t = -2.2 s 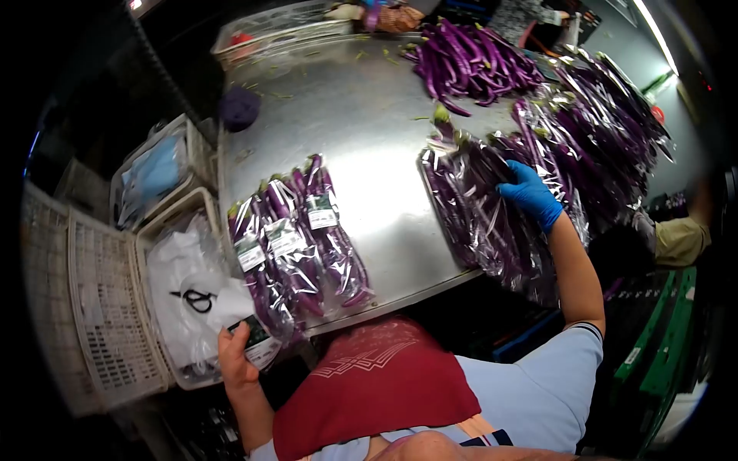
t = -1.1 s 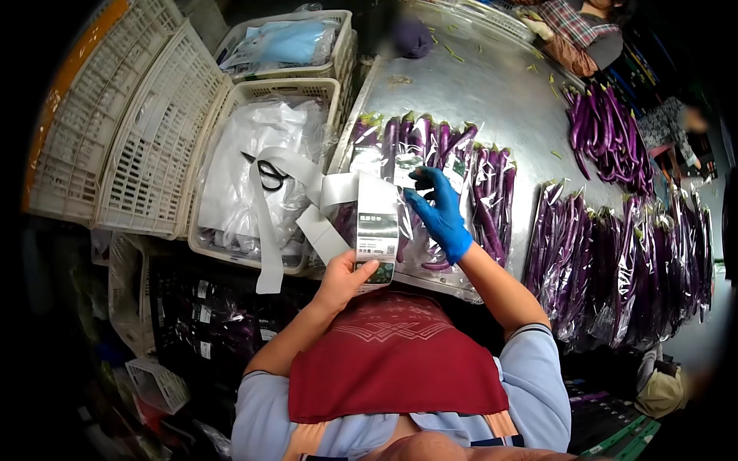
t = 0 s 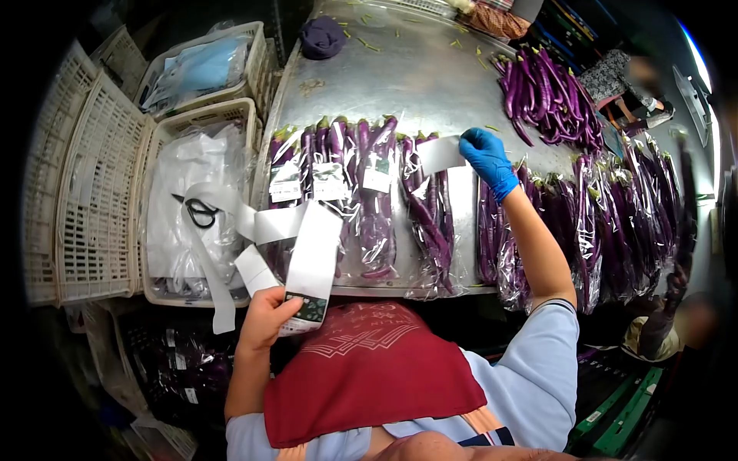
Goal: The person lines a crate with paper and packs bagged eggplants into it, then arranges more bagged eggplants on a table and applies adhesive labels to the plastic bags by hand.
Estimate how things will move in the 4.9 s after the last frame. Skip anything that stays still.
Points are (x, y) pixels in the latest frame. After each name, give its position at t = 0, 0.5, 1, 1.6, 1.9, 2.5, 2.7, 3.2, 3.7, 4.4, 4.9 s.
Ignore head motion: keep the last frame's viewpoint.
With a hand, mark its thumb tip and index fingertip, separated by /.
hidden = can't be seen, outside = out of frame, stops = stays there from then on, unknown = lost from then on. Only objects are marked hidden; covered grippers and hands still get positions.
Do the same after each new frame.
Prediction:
long white label backing strip: (306, 225) (335, 223) (333, 218) (322, 210) (241, 212) (312, 211) (356, 210) (335, 210) (320, 216) (325, 206) (316, 210)
clear bag of purple eggplants: hidden hidden hidden (581, 222) (538, 227) (453, 210) (439, 210) (394, 208) (403, 207) stops
green and white adhesive label: (441, 154) (438, 181) (440, 183) (440, 183) (440, 183) (440, 183) (440, 183) hidden hidden hidden hidden
green and white adhesive label: hidden hidden (343, 266) (314, 241) (210, 239) (318, 249) (365, 246) (344, 243) (339, 235) (359, 238) (360, 280)
left hand: (299, 301)/(308, 298) (344, 292)/(353, 286) (341, 292)/(344, 281) (320, 268)/(326, 254) (225, 270)/(222, 248) (333, 273)/(333, 256) (375, 271)/(376, 257) (351, 269)/(355, 257) (340, 290)/(347, 284) (347, 288)/(353, 278) (358, 293)/(361, 288)
right hand: (459, 143)/(459, 142) (433, 218)/(431, 210) (362, 221)/(354, 220) (586, 238)/(597, 231) (580, 213)/(581, 205) (467, 205)/(470, 194) (462, 208)/(461, 193) (438, 207)/(455, 180) (358, 205)/(355, 196) (371, 274)/(368, 259) (368, 285)/(363, 276)

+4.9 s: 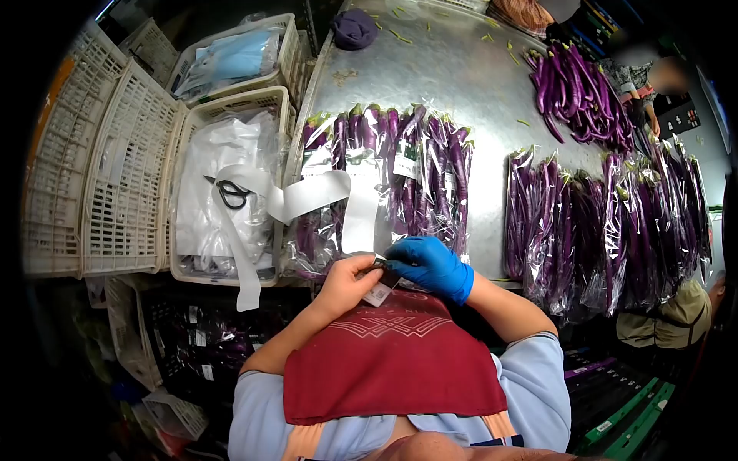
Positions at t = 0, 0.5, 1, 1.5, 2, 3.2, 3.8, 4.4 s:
long white label backing strip: (346, 190) (343, 193) (372, 187) (382, 185) (404, 186) (425, 188) (411, 186) (400, 190)
clear bag of purple eggplants: (613, 230) (613, 230) (613, 230) (613, 230) (619, 227) (608, 173) (483, 193) (483, 193)
green and white adhesive label: (386, 263) (389, 264) (469, 124) (439, 166) stops
green and white adhesive label: hidden hidden (358, 287) (367, 283) (373, 264) (403, 256) (417, 262) (412, 227)
left hand: (382, 274)/(386, 270) (382, 278)/(386, 269) (354, 280)/(360, 267) (368, 277)/(376, 261) (381, 259)/(388, 245) (413, 249)/(419, 238) (421, 252)/(425, 227) (404, 259)/(407, 256)
right hand: (393, 266)/(389, 257) (396, 261)/(389, 258) (494, 119)/(496, 119) (441, 200)/(440, 192) (590, 218)/(609, 207) (619, 229)/(617, 200) (462, 233)/(447, 229) (423, 248)/(421, 234)

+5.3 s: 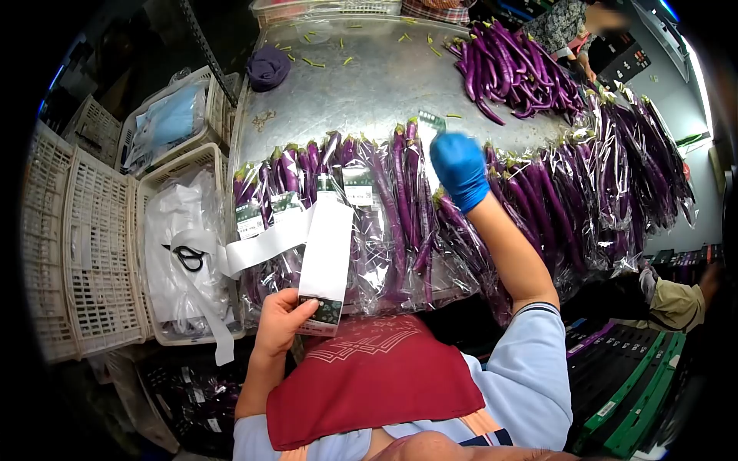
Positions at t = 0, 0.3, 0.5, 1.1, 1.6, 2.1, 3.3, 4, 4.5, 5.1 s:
long white label backing strip: (321, 219) (315, 219) (302, 238) (145, 345) (141, 294) (199, 261) (236, 209) (275, 247) (268, 250) (241, 238)
clear bag of purple eggplants: (469, 251) (470, 253) (470, 254) (472, 257) (494, 234) (474, 219) (399, 217) stops
green and white adhesive label: (432, 122) (412, 176) (413, 176) (413, 176) (413, 176) (413, 176) hidden hidden hidden hidden
green and white adhesive label: hidden hidden hidden hidden hidden hidden (291, 262) (368, 163) (395, 183) (397, 183)
green and white adhesive label: hidden hidden hidden hidden hidden hidden hidden (308, 328) (313, 316) (296, 286)
left hand: (313, 303)/(319, 293) (319, 306)/(324, 295) (299, 304)/(301, 292) (114, 369)/(105, 358) (133, 331)/(123, 316) (206, 288)/(194, 266) (298, 298)/(302, 292) (302, 314)/(309, 310) (307, 302)/(315, 293) (275, 303)/(296, 292)
right hand: (435, 146)/(441, 148) (412, 210)/(413, 207) (418, 230)/(420, 219) (477, 246)/(483, 233) (517, 225)/(529, 202) (486, 199)/(496, 178) (300, 294)/(292, 288) (382, 142)/(382, 144) (405, 210)/(401, 202) (295, 236)/(296, 242)

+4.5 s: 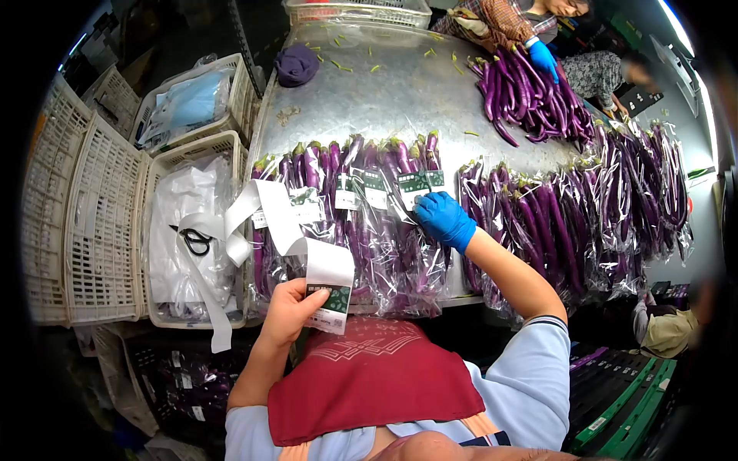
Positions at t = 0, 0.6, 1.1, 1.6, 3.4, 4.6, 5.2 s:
long white label backing strip: (294, 236) (292, 210) (281, 209) (278, 214) (188, 215) stops
clear bag of purple eggplants: hidden hidden hidden (442, 248) (503, 227) (538, 200) (305, 244)
green and white adhesive label: (327, 308) (316, 276) (320, 297) (333, 310) (557, 297) (587, 301) (324, 224)
left hand: (324, 293)/(332, 285) (292, 291)/(313, 283) (296, 275)/(302, 281) (302, 278)/(312, 290) (515, 233)/(513, 244) (490, 142)/(498, 150) (305, 231)/(298, 219)
right hand: (422, 216)/(419, 209) (322, 226)/(322, 233) (318, 285)/(310, 269) (316, 299)/(310, 286) (575, 300)/(587, 293) (612, 279)/(615, 268) (317, 210)/(301, 200)

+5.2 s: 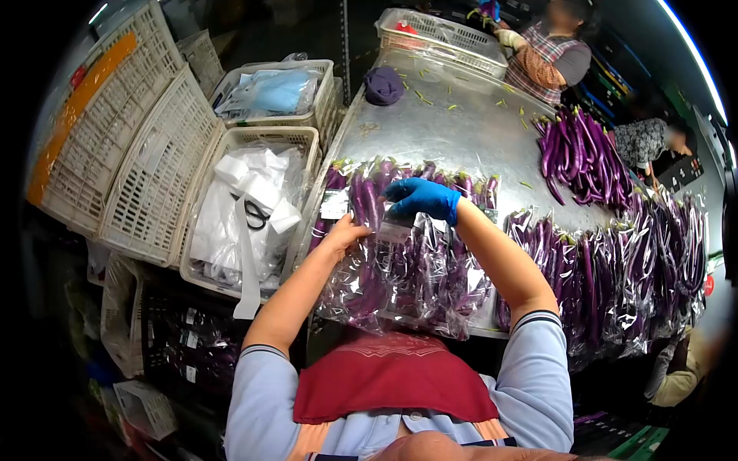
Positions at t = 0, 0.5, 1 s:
green and white adhesive label: (397, 225) (377, 220) (379, 217)
right hand: (395, 211)/(381, 200) (369, 213)/(362, 198) (439, 180)/(446, 164)

